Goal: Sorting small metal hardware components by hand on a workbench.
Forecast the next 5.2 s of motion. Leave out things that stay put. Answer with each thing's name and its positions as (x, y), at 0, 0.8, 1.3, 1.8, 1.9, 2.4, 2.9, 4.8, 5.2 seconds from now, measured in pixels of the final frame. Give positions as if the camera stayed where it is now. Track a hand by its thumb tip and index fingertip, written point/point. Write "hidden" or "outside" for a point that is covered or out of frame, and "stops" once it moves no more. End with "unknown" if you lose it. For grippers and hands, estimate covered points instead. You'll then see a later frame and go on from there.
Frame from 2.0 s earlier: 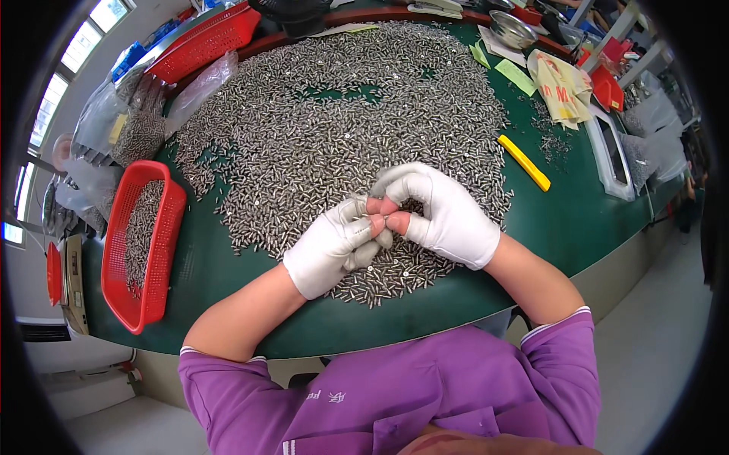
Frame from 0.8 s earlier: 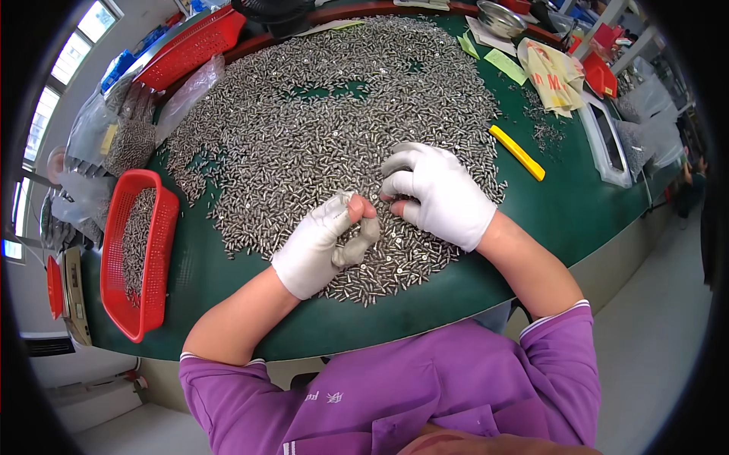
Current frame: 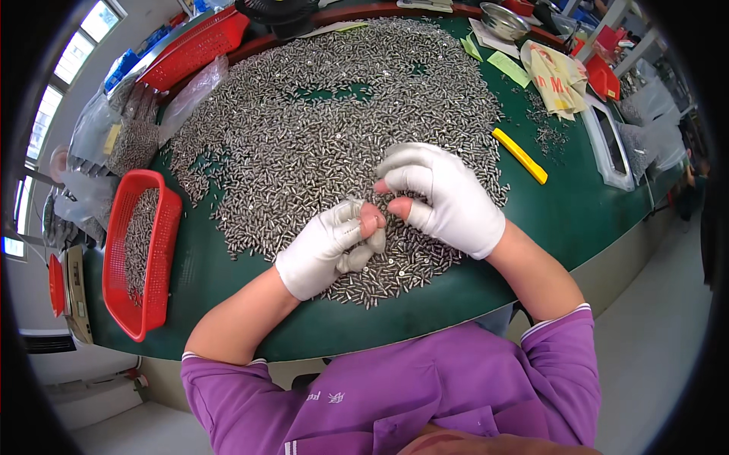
small metal pin: hidden hidden hidden hidden hidden hidden hidden (384, 198) (382, 220)
left hand: (368, 214)/(379, 225) (376, 216)/(385, 220) (368, 208)/(379, 219) (357, 201)/(372, 219) (363, 208)/(373, 220) (366, 213)/(377, 217) (364, 209)/(381, 217) (360, 204)/(381, 218) (375, 219)/(382, 220)
right hand: (391, 214)/(388, 190) (385, 231)/(387, 205) (401, 209)/(397, 196) (400, 210)/(399, 199) (397, 208)/(398, 196) (398, 218)/(390, 198) (395, 202)/(398, 189) (392, 205)/(391, 194) (385, 226)/(374, 211)

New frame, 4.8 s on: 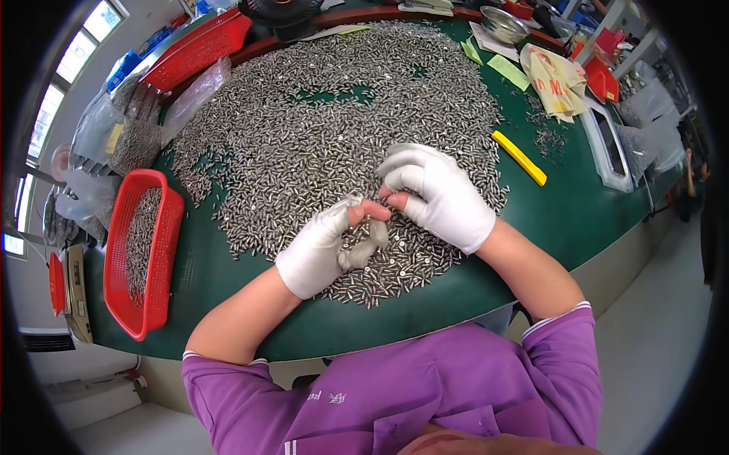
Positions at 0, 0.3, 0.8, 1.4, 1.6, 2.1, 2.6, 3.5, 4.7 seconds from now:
small metal pin: (384, 199) (382, 221) hidden hidden hidden hidden hidden hidden hidden
left hand: (360, 205)/(381, 219) (375, 220)/(382, 221) (362, 202)/(379, 220) (363, 203)/(375, 216) (358, 198)/(374, 213) (350, 199)/(368, 210) (373, 217)/(381, 218) (358, 206)/(374, 216) (361, 206)/(380, 217)
right hand: (392, 207)/(391, 195) (385, 227)/(374, 212) (393, 209)/(391, 194) (408, 212)/(403, 196) (400, 206)/(399, 198) (389, 209)/(390, 201) (391, 204)/(382, 187) (415, 183)/(416, 177) (396, 198)/(400, 184)

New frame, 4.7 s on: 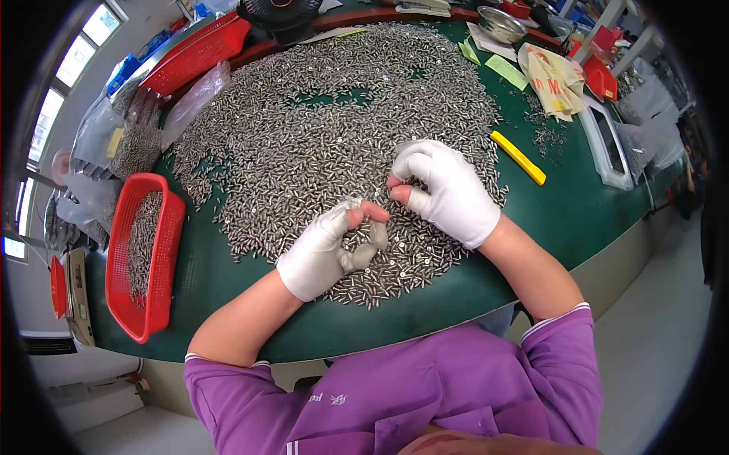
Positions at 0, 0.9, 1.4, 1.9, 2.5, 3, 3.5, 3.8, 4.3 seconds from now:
small metal pin: hidden hidden hidden hidden (378, 224) (366, 215) hidden hidden hidden
left hand: (361, 208)/(380, 218) (358, 201)/(377, 222) (373, 222)/(380, 217) (358, 206)/(377, 221) (375, 222)/(382, 221) (359, 206)/(378, 223) (377, 223)/(381, 221) (364, 209)/(376, 224) (361, 205)/(380, 219)
right hand: (397, 199)/(400, 185) (397, 197)/(397, 188) (381, 227)/(377, 209) (396, 199)/(398, 191) (384, 229)/(380, 214) (393, 203)/(393, 194) (387, 234)/(389, 210) (397, 210)/(392, 192) (391, 201)/(397, 188)

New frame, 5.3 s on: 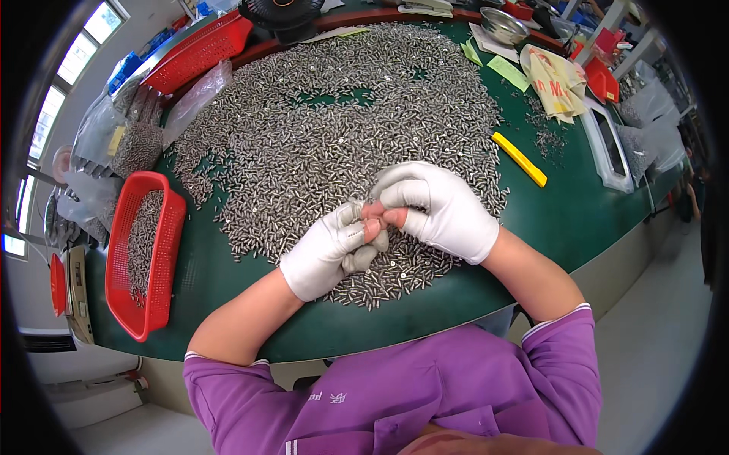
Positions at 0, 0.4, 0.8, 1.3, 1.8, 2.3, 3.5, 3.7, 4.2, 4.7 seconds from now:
small metal pin: hidden hidden hidden hidden hidden hidden hidden (382, 217) (378, 223) (367, 219)
left hand: (371, 220)/(378, 221) (358, 209)/(377, 222) (362, 210)/(376, 219) (363, 212)/(377, 220) (365, 206)/(382, 220) (368, 217)/(380, 219) (351, 199)/(369, 214) (364, 214)/(374, 217) (374, 222)/(381, 223) (359, 210)/(375, 223)
right hand: (387, 220)/(382, 203) (407, 197)/(408, 184) (392, 213)/(393, 198) (400, 208)/(394, 193) (387, 215)/(391, 196) (393, 204)/(387, 187) (404, 193)/(406, 186) (395, 219)/(393, 206) (398, 205)/(391, 189) (429, 178)/(431, 175)

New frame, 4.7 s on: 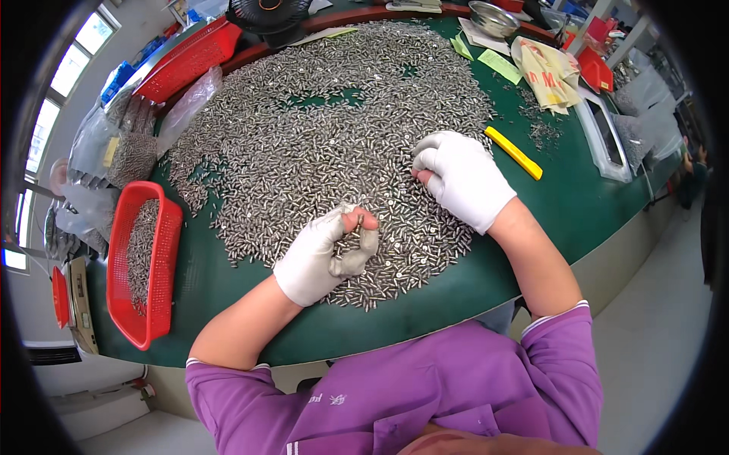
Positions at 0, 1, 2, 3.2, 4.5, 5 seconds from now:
left hand: (352, 212)/(368, 224) (366, 224)/(370, 220) (353, 211)/(371, 223) (368, 220)/(374, 227) (361, 215)/(373, 220) (355, 210)/(374, 219)
right hand: (422, 176)/(424, 172) (387, 216)/(383, 198) (398, 203)/(397, 194) (377, 232)/(382, 206) (384, 201)/(377, 182) (383, 206)/(386, 194)

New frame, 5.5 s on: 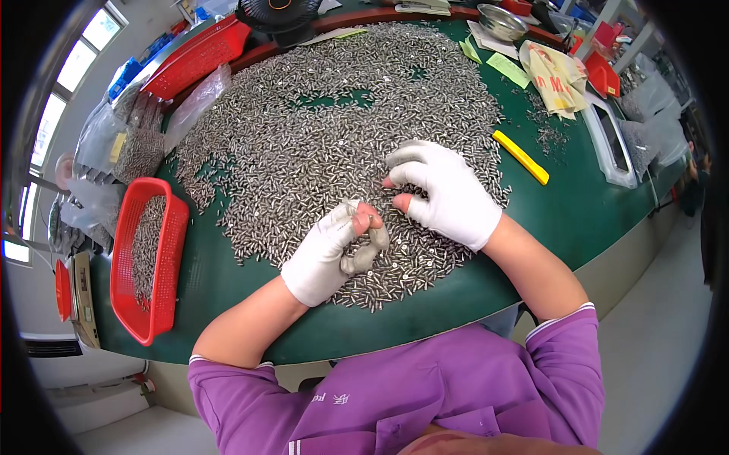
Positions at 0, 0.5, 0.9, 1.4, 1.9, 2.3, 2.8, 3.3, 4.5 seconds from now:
left hand: (362, 210)/(371, 223) (359, 205)/(378, 220) (376, 224)/(381, 222) (361, 211)/(379, 223) (359, 207)/(377, 220) (372, 219)/(381, 220) (364, 208)/(380, 226) (373, 222)/(386, 223) (371, 217)/(381, 217)
right hand: (400, 203)/(394, 185) (398, 195)/(402, 184) (385, 225)/(386, 208) (394, 209)/(395, 201) (392, 208)/(394, 199) (384, 234)/(390, 207) (407, 203)/(405, 195) (388, 227)/(387, 211) (385, 217)/(375, 201)

